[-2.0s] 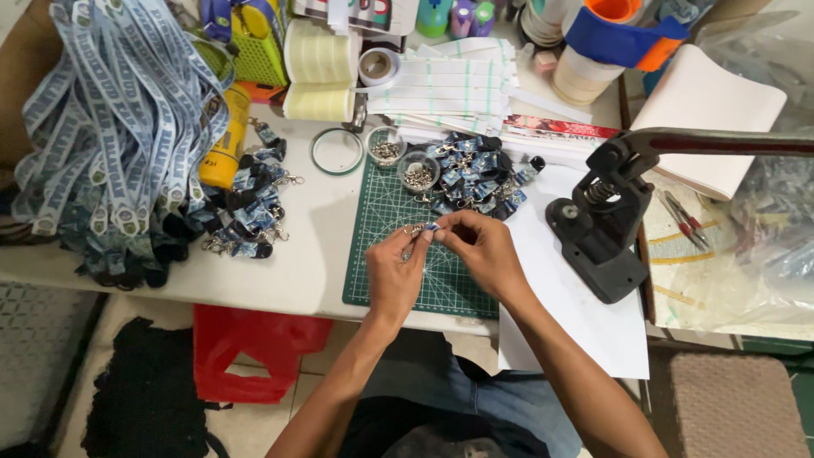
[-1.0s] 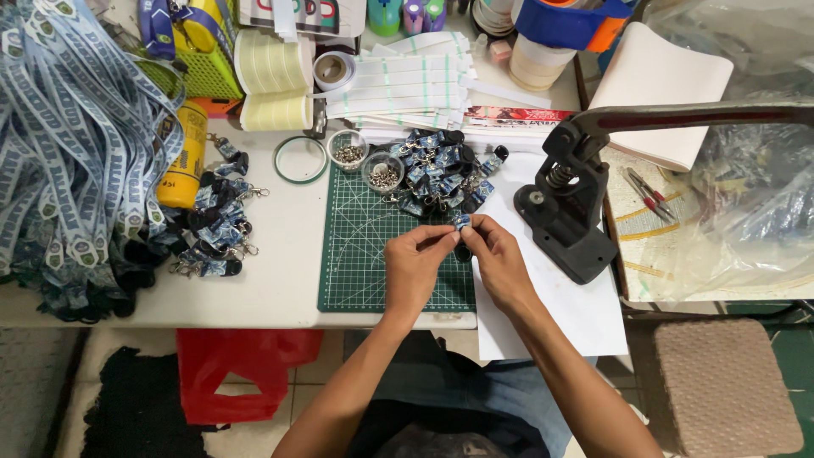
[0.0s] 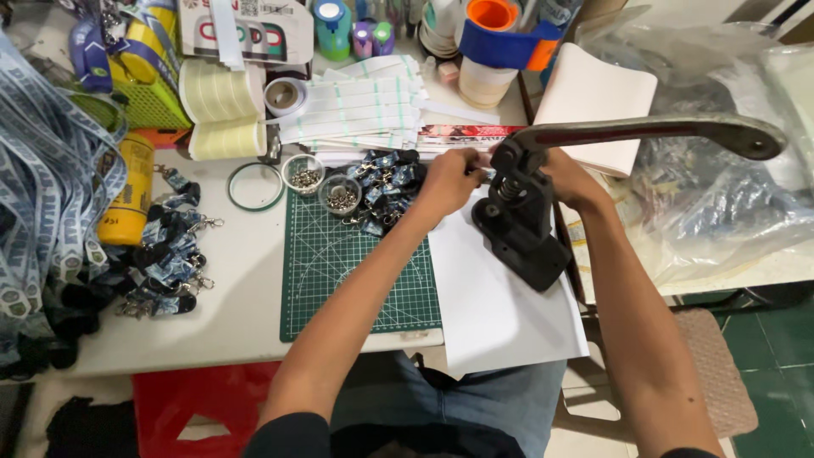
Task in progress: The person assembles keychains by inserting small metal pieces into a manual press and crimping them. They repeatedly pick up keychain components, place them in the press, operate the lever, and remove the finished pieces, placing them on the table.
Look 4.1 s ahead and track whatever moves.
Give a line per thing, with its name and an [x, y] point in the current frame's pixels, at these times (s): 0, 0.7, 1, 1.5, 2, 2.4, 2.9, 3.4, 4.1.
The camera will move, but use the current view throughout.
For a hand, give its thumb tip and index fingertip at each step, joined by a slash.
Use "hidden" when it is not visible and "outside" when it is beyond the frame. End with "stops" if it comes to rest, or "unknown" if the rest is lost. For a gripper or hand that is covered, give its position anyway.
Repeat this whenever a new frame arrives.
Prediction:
blue keychain strap with metal clasp: [485, 165] [491, 207] [486, 206] [493, 218] [496, 223] [485, 211] [485, 211] [485, 211] [478, 211]
metal lever of the manual press: [649, 129] [649, 129] [649, 129] [649, 129] [576, 162] [581, 174] [579, 193] [589, 173] [605, 132]
left hand: [484, 171]/[487, 162] [488, 204]/[491, 195] [493, 215]/[491, 204] [500, 227]/[495, 209] [498, 231]/[496, 218] [491, 199]/[485, 172] [742, 345]/[724, 318] [639, 201]/[650, 178] [482, 220]/[483, 207]
right hand: [518, 161]/[510, 150] [518, 193]/[515, 192] [517, 195]/[516, 196] [657, 94]/[641, 122] [641, 204]/[658, 232] [607, 205]/[623, 228] [633, 246]/[639, 261] [625, 217]/[619, 214] [585, 140]/[628, 143]

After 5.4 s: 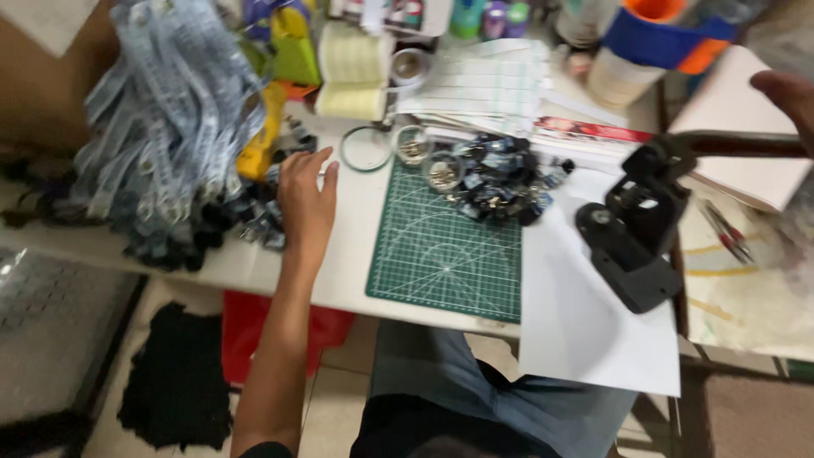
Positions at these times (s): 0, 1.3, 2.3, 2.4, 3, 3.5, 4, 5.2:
blue keychain strap with metal clasp: hidden hidden [474, 212] [486, 213] [493, 206] [494, 209] [491, 215] [386, 197]
metal lever of the manual press: [757, 145] [774, 146] stops
left hand: [337, 165]/[332, 149] [281, 166]/[273, 167] [459, 206]/[466, 204] [471, 212]/[480, 208] [483, 221]/[489, 214] [484, 223]/[487, 215] [480, 228]/[479, 217] [386, 214]/[387, 205]
right hand: [700, 129]/[705, 114] [440, 168]/[444, 161] [502, 225]/[496, 219] [504, 227]/[500, 222] [496, 228]/[500, 209] [497, 227]/[495, 215] [491, 226]/[488, 222] [424, 145]/[427, 141]

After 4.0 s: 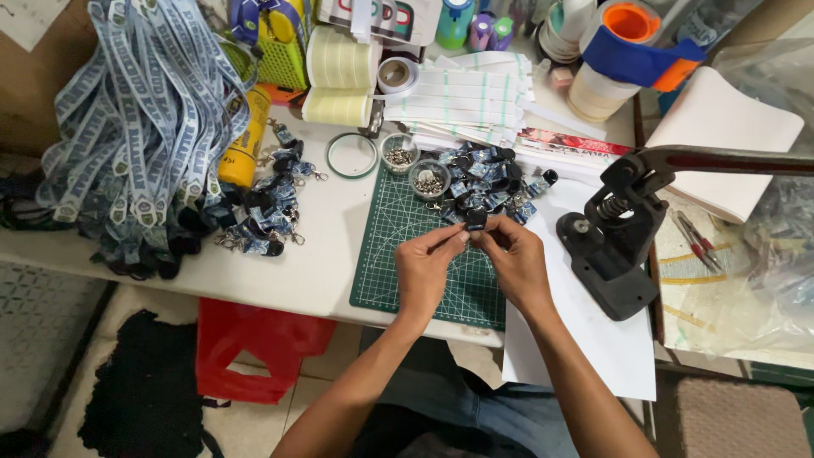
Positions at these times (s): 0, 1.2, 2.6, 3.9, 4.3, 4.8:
blue keychain strap with metal clasp: [474, 224] [370, 205] [443, 219] [493, 226] [576, 188] [576, 212]
left hand: [464, 237]/[463, 226] [370, 221]/[371, 213] [435, 233]/[434, 221] [488, 227]/[492, 219] [574, 187]/[577, 182] [572, 218]/[575, 211]
right hand: [475, 234]/[472, 230] [409, 154]/[411, 150] [469, 237]/[464, 229] [563, 242]/[560, 232] [642, 188]/[637, 178] [602, 214]/[601, 213]

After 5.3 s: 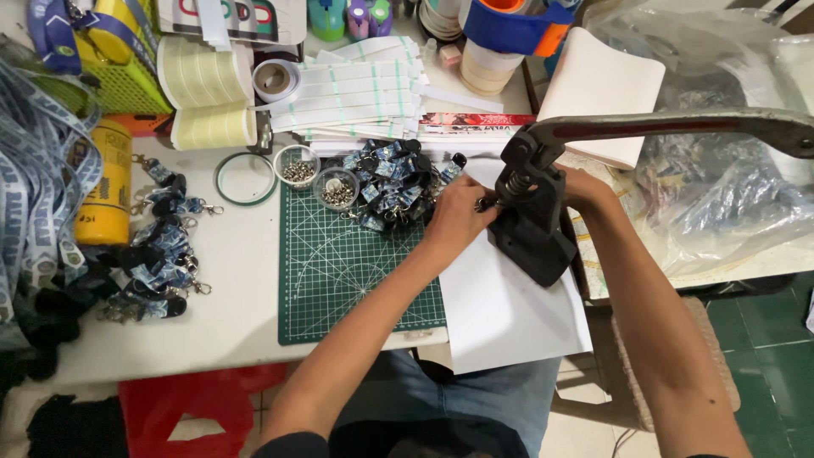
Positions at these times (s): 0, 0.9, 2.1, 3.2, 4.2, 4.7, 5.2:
metal lever of the manual press: [674, 123] [599, 161] [603, 194] [605, 121] [610, 112] stops
left hand: [496, 211]/[493, 198] [502, 221]/[499, 206] [728, 311]/[741, 219] [479, 202]/[473, 188] [319, 129]/[314, 110] [124, 216]/[117, 207] [207, 197]/[188, 197]
right hand: [516, 192]/[517, 183] [643, 204]/[653, 225] [642, 290]/[648, 289] [608, 126]/[617, 138] [473, 215]/[468, 189] [346, 185]/[344, 183] [343, 181]/[346, 176]

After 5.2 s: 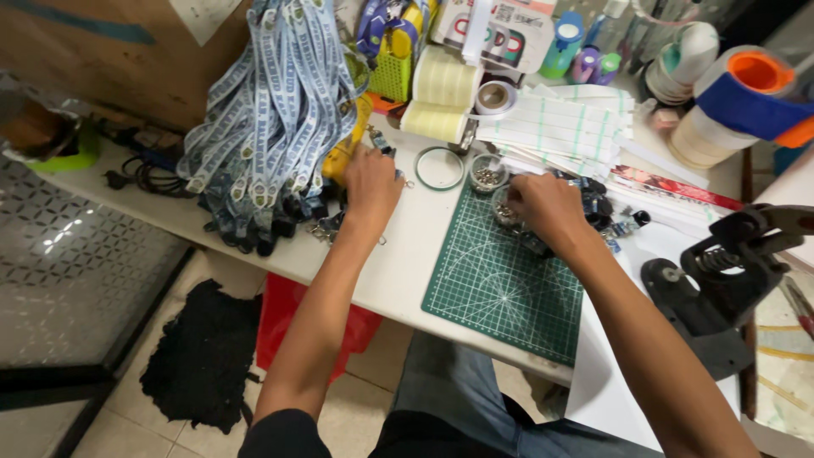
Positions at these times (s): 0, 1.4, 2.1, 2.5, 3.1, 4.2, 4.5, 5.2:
blue keychain strap with metal clasp: hidden [536, 255] [535, 257] [532, 262] [516, 255] [453, 215] stops
left hand: [399, 177]/[387, 172] [530, 242]/[531, 235] [534, 257]/[531, 243] [530, 262]/[528, 251] [509, 257]/[508, 248] [455, 235]/[455, 229] [456, 233]/[448, 220] [453, 231]/[453, 219]
right hand: [512, 203]/[515, 199] [544, 251]/[542, 245] [543, 257]/[542, 247] [538, 264]/[536, 257] [517, 256]/[521, 256] [493, 172]/[489, 168] [492, 173]/[490, 168] [484, 163]/[479, 160]

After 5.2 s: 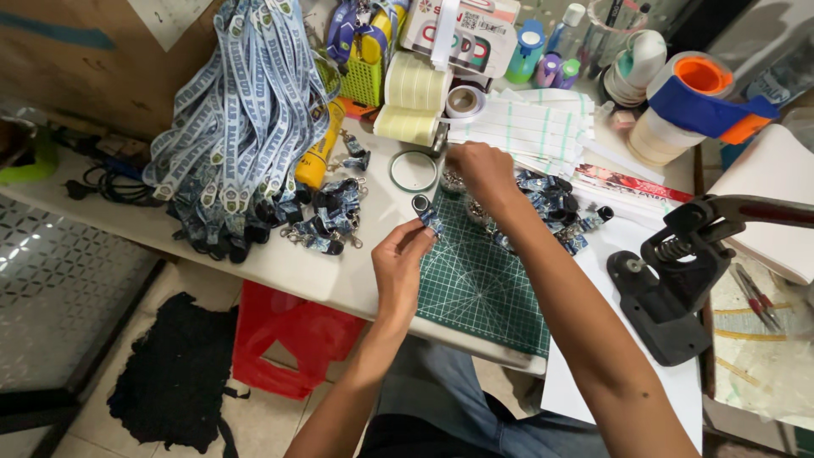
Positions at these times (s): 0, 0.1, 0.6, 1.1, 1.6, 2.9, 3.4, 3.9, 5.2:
blue keychain strap with metal clasp: [429, 216] [426, 216] [470, 227] [485, 227] [508, 241] [571, 228] [613, 245] [614, 251] [625, 275]
left hand: [427, 232]/[427, 221] [427, 232]/[425, 220] [464, 236]/[462, 222] [480, 246]/[475, 222] [501, 257]/[500, 234] [591, 235]/[586, 234] [621, 247]/[618, 248] [623, 256]/[622, 255] [631, 286]/[630, 270]
right hand: [455, 166]/[450, 163] [458, 166]/[454, 160] [480, 238]/[478, 233] [491, 245]/[489, 234] [509, 259]/[508, 259] [717, 299]/[717, 288] [651, 259]/[654, 254] [660, 260]/[671, 258] outside

